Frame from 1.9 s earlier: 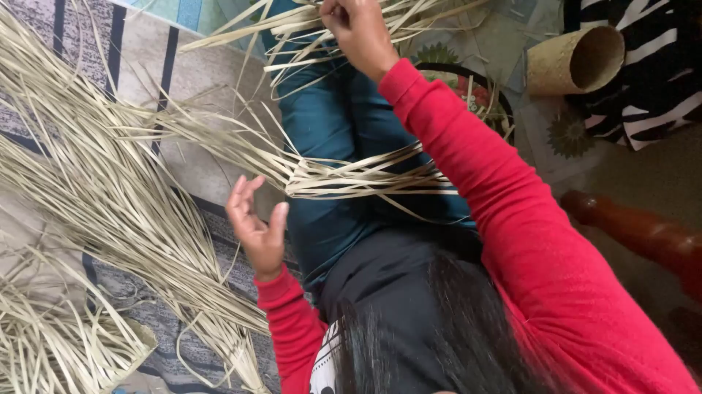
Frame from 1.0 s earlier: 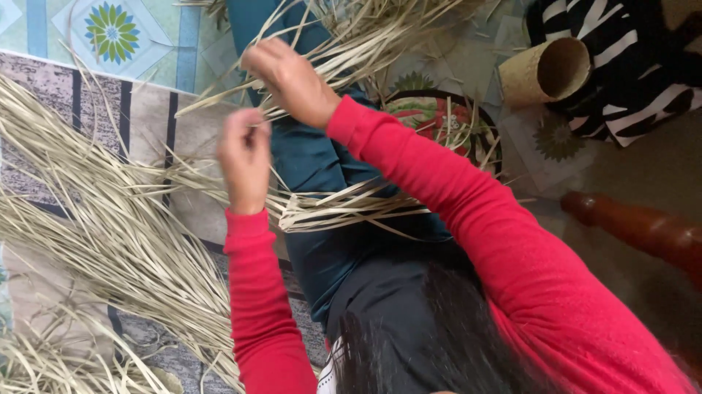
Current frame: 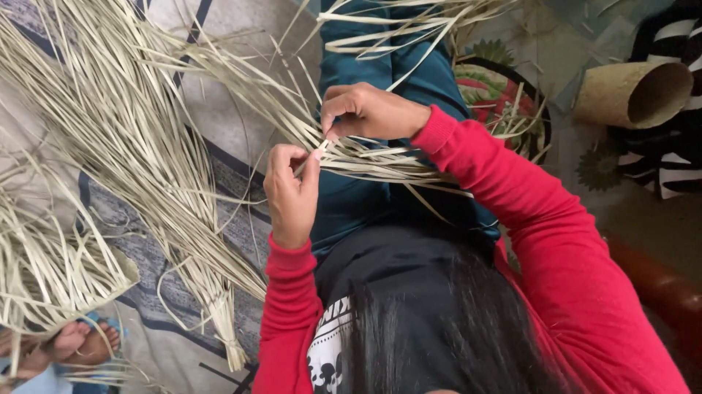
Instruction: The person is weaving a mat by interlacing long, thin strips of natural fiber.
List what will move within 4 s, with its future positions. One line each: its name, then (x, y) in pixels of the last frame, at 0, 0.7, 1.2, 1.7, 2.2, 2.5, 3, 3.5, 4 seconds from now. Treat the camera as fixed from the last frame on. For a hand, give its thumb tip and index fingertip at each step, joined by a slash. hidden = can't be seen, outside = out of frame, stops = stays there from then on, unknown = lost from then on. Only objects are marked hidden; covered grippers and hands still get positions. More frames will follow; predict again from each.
partly woven fiber mat piece: (327, 154) (332, 158) (326, 156) (332, 151) (336, 150) (337, 150) (341, 149) (331, 161) (330, 163)
single long fiber strip: (320, 149) (323, 150) (316, 144) (324, 138) (328, 136) (331, 136) (337, 140) (336, 151) (334, 158)
left hand: (320, 152)/(306, 154) (326, 156)/(318, 154) (319, 152)/(317, 142) (314, 148)/(319, 143) (319, 143)/(325, 142) (322, 144)/(326, 145) (333, 147)/(336, 149) (332, 150)/(331, 147) (327, 153)/(325, 147)
right hand: (326, 137)/(324, 137) (329, 145)/(328, 143) (311, 136)/(316, 139) (332, 154)/(336, 156) (332, 145)/(344, 143) (334, 146)/(348, 143) (333, 152)/(347, 164) (305, 133)/(319, 123) (297, 146)/(318, 146)

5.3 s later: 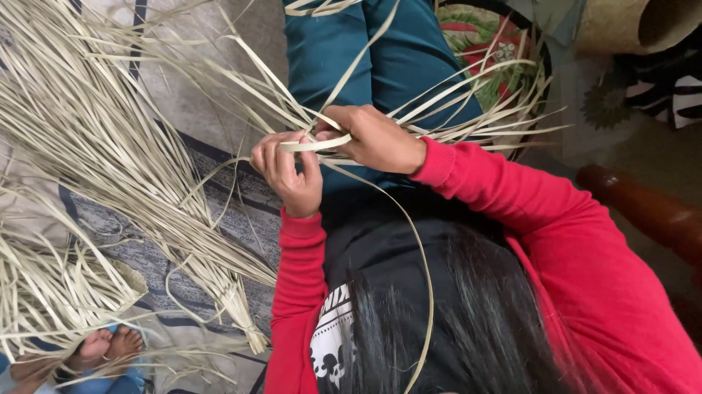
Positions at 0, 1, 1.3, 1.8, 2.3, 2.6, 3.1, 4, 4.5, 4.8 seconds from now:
partly woven fiber mat piece: (320, 140) (325, 146) (326, 144) (324, 140) (322, 152) (333, 151) (340, 152) (353, 165) (364, 170) (355, 166)
single long fiber strip: (311, 136) (321, 142) (321, 137) (316, 134) (313, 147) (326, 139) (335, 140) (357, 154) (371, 159) (353, 154)
left hand: (305, 136)/(305, 130) (321, 141)/(319, 138) (323, 140)/(317, 138) (312, 138)/(306, 136) (311, 142)/(306, 146) (323, 142)/(323, 148) (330, 144)/(328, 139) (355, 159)/(351, 154) (362, 168)/(360, 164) (349, 162)/(344, 156)
right hand: (316, 136)/(331, 141) (300, 125)/(312, 112) (293, 119)/(288, 118) (330, 148)/(325, 137) (329, 158)/(317, 144) (595, 22)/(578, 17) (354, 135)/(348, 121) (434, 32)/(431, 45) outside (463, 53)/(453, 51)

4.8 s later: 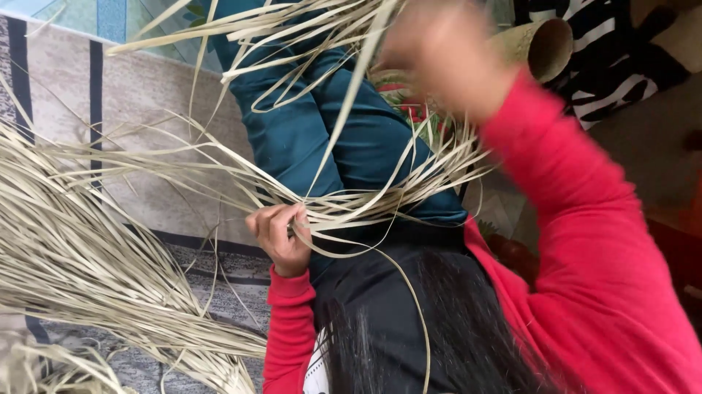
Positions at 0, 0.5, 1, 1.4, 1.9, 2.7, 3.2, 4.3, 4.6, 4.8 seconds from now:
partly woven fiber mat piece: (310, 210) (308, 207) (292, 213) (281, 216) (294, 204) (273, 206) (270, 197) (264, 202) stops
left hand: (304, 208)/(299, 204) (309, 211)/(308, 204) (295, 204)/(291, 204) (284, 203)/(288, 200) (294, 192)/(286, 192) (258, 211)/(257, 196) (265, 209)/(266, 206) (262, 210)/(264, 210) stops
right hand: (370, 99)/(362, 100) (241, 110)/(234, 122) (235, 219)/(220, 178) (300, 213)/(269, 214) (239, 137)/(244, 134) (399, 209)/(352, 141) (279, 208)/(285, 199) (270, 215)/(263, 213) (261, 205)/(261, 207) (254, 213)/(256, 216)

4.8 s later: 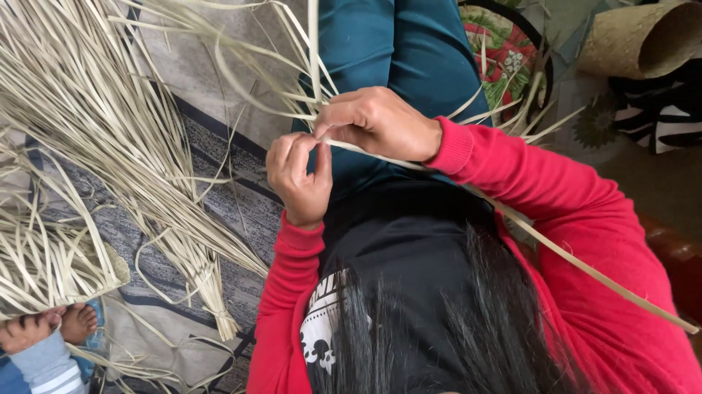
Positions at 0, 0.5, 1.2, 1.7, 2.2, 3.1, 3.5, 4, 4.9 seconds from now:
left hand: (325, 135)/(324, 142) (319, 134)/(320, 137) (311, 136)/(316, 134) (318, 135)/(316, 133) (319, 141)/(317, 139) (323, 138)/(319, 130) (314, 135)/(319, 143) (311, 127)/(316, 136) (323, 136)/(323, 132)
right hand: (321, 133)/(321, 137) (272, 69)/(226, 35) (320, 115)/(321, 132) (324, 118)/(322, 130) (305, 122)/(308, 125) (325, 143)/(350, 139) (349, 156)/(330, 148) (354, 173)/(348, 165) (393, 122)/(380, 103)

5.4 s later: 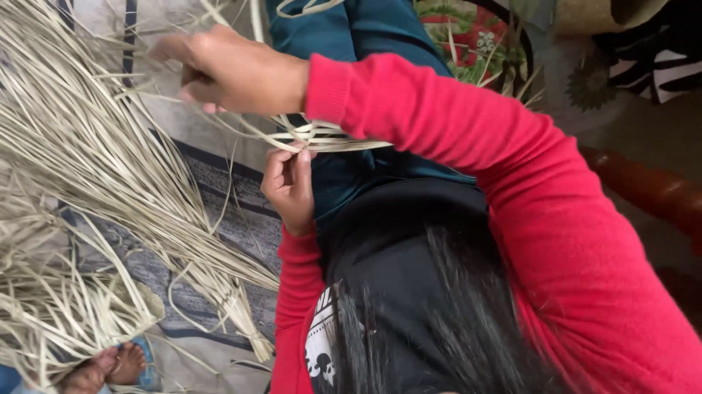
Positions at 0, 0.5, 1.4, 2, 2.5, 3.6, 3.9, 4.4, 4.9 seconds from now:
single long fiber strip: hidden hidden hidden hidden hidden (328, 4) (330, 21) (294, 101) (278, 151)
left hand: (306, 155)/(301, 150) (310, 147)/(306, 143) (299, 141)/(304, 143) (297, 120)/(296, 118) (170, 57)/(181, 54) (321, 36)/(329, 7) (318, 35)/(324, 21) (280, 87)/(276, 90) (265, 160)/(266, 151)
right hand: (194, 92)/(166, 76) (301, 134)/(306, 124) (274, 101)/(263, 37) (362, 151)/(336, 110) (367, 153)/(344, 112) (325, 12)/(346, 9) (330, 18)/(349, 21) (313, 103)/(306, 91) (285, 124)/(285, 133)

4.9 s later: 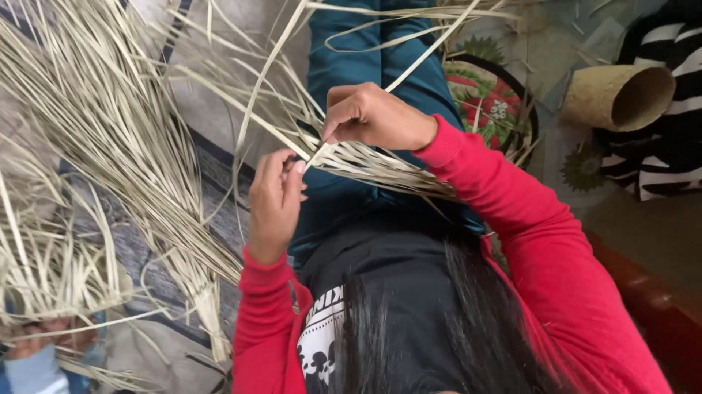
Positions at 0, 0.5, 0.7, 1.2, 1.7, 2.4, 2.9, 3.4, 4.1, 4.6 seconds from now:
partly woven fiber mat piece: (327, 155) (330, 152) (337, 153) stops
single long fiber strip: (313, 159) (313, 147) (320, 144) (313, 146) (326, 139) (328, 140) (330, 141) (327, 144) (332, 140) (334, 139)
left hand: (299, 164)/(298, 157) (310, 154)/(307, 154) (318, 149)/(312, 156) (322, 155)/(314, 156) (322, 145)/(317, 153) (321, 141)/(322, 148) (333, 149)/(326, 140) (323, 146)/(319, 148) (324, 150)/(326, 146) (325, 147)/(323, 144)
right hand: (326, 136)/(325, 143) (326, 133)/(325, 132) (329, 135)/(326, 134) (313, 148)/(317, 139) (325, 151)/(331, 151) (337, 135)/(329, 130) (335, 138)/(331, 134) (325, 139)/(335, 135) (339, 156)/(343, 159) (355, 140)/(354, 151)

